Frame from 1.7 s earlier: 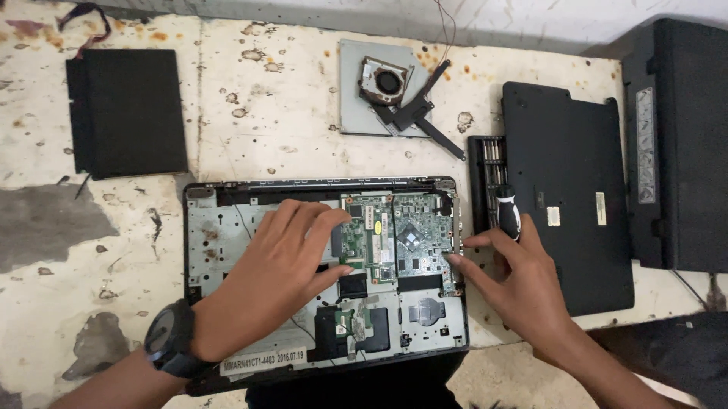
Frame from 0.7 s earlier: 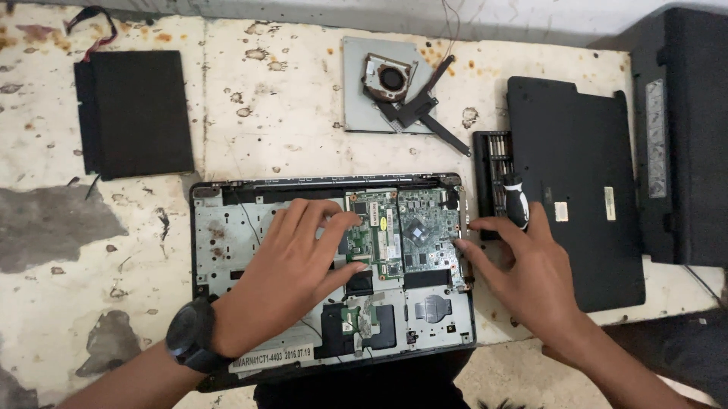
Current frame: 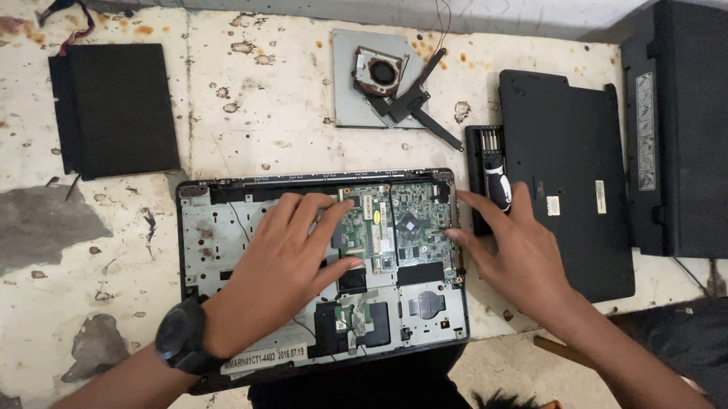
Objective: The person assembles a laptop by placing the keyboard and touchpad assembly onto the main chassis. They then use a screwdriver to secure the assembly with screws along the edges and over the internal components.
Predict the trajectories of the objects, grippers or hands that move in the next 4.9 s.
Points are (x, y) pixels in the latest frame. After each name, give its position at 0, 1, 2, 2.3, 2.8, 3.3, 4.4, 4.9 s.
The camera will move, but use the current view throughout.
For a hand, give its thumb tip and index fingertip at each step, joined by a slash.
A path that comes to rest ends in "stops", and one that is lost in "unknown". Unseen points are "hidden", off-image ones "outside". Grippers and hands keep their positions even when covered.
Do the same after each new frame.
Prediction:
black and white screwdriver: (498, 189) (500, 189) (545, 224) (500, 276) (490, 284) (484, 294) (489, 283) (486, 289)
left hand: (359, 261)/(349, 204) (352, 264)/(347, 213) (342, 265)/(349, 214) (272, 214)/(286, 183) (256, 84)/(257, 78) (269, 84)/(259, 84) (221, 113)/(222, 115) (218, 117)/(215, 117)
right hand: (455, 234)/(461, 194) (455, 238)/(461, 184) (494, 255)/(495, 207) (498, 283)/(473, 274) (522, 254)/(461, 300) (460, 307)/(460, 295) (484, 278)/(459, 295) (464, 316)/(524, 263)

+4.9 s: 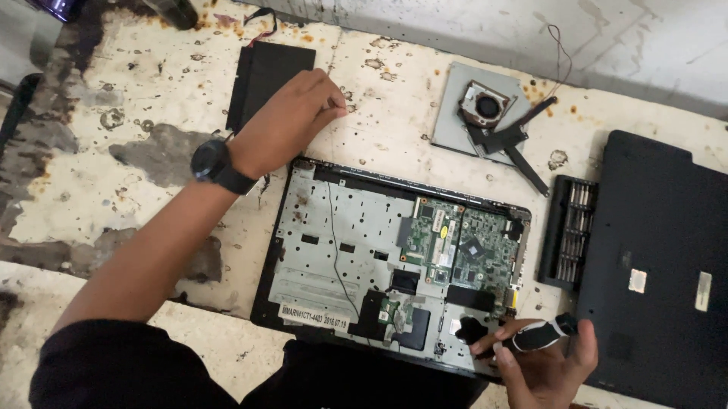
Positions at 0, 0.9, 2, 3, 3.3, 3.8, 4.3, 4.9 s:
black and white screwdriver: (535, 336) (552, 375) (557, 376) (458, 176) (448, 176) (427, 189) (445, 175) (439, 177)
tiny screw: (345, 109) (454, 337) hidden hidden hidden hidden hidden hidden
left hand: (342, 114)/(339, 113) (445, 343)/(447, 322) (434, 327)/(469, 315) (405, 312)/(427, 234) (403, 314)/(425, 233) (402, 312)/(430, 235) stops
right hand: (503, 355)/(583, 324) (505, 360)/outside (506, 366)/(540, 338) (444, 189)/(483, 170) (446, 194)/(473, 164) (430, 206)/(435, 169) (440, 195)/(463, 155) (434, 190)/(453, 153)

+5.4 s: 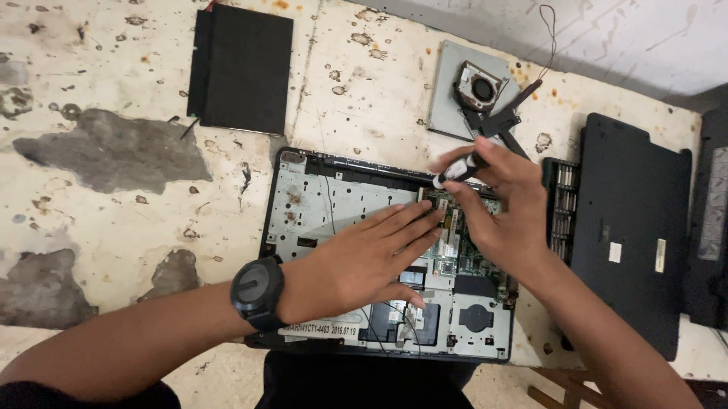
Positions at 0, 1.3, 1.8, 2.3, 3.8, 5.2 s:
black and white screwdriver: (460, 169) (462, 170) (468, 167) (472, 168) (463, 172) (385, 85)
right hand: (448, 180)/(480, 140) (453, 183)/(484, 140) (450, 183)/(497, 130) (448, 178)/(504, 137) (448, 185)/(485, 136) (370, 104)/(418, 54)

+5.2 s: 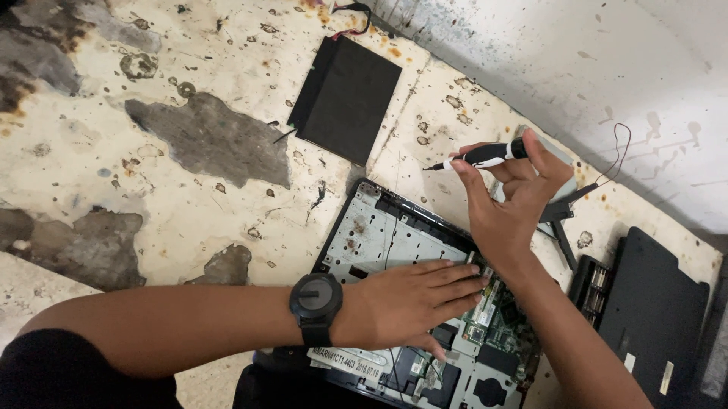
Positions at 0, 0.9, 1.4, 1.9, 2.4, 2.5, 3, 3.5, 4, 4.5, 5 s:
black and white screwdriver: (483, 156) (667, 390) outside outside outside outside outside outside outside outside (595, 387)
tiny screw: (424, 169) (547, 350) (516, 350) (513, 353) (511, 351) (511, 351) (508, 349) (510, 350) (508, 337) (493, 334) hidden
left hand: (446, 358)/(483, 298) (508, 351)/(522, 327) (505, 350)/(515, 341) (501, 353)/(514, 345) (497, 351)/(513, 342) (496, 347)/(512, 340) (495, 350)/(509, 339) (497, 350)/(512, 340) (497, 341)/(510, 332) (507, 353)/(527, 331) (446, 337)/(490, 318)
right hand: (460, 166)/(528, 141) (611, 374)/outside (609, 399)/outside outside/(575, 393) outside/(568, 381) outside/(569, 379) outside/(570, 387) outside/(559, 386) outside/(542, 367) outside/(563, 379) (565, 375)/outside

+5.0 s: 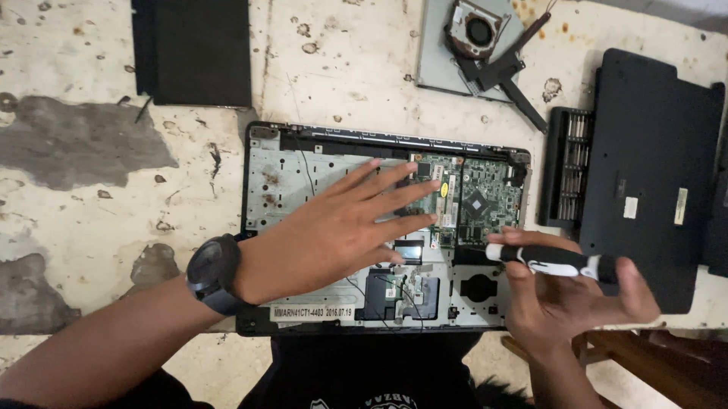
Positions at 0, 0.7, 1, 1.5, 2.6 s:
black and white screwdriver: (546, 259) (504, 257) (486, 258) stops
right hand: (520, 255)/(611, 269) (554, 258)/(479, 250) (477, 269)/(537, 260) (459, 262)/(525, 259) (475, 271)/(494, 254)

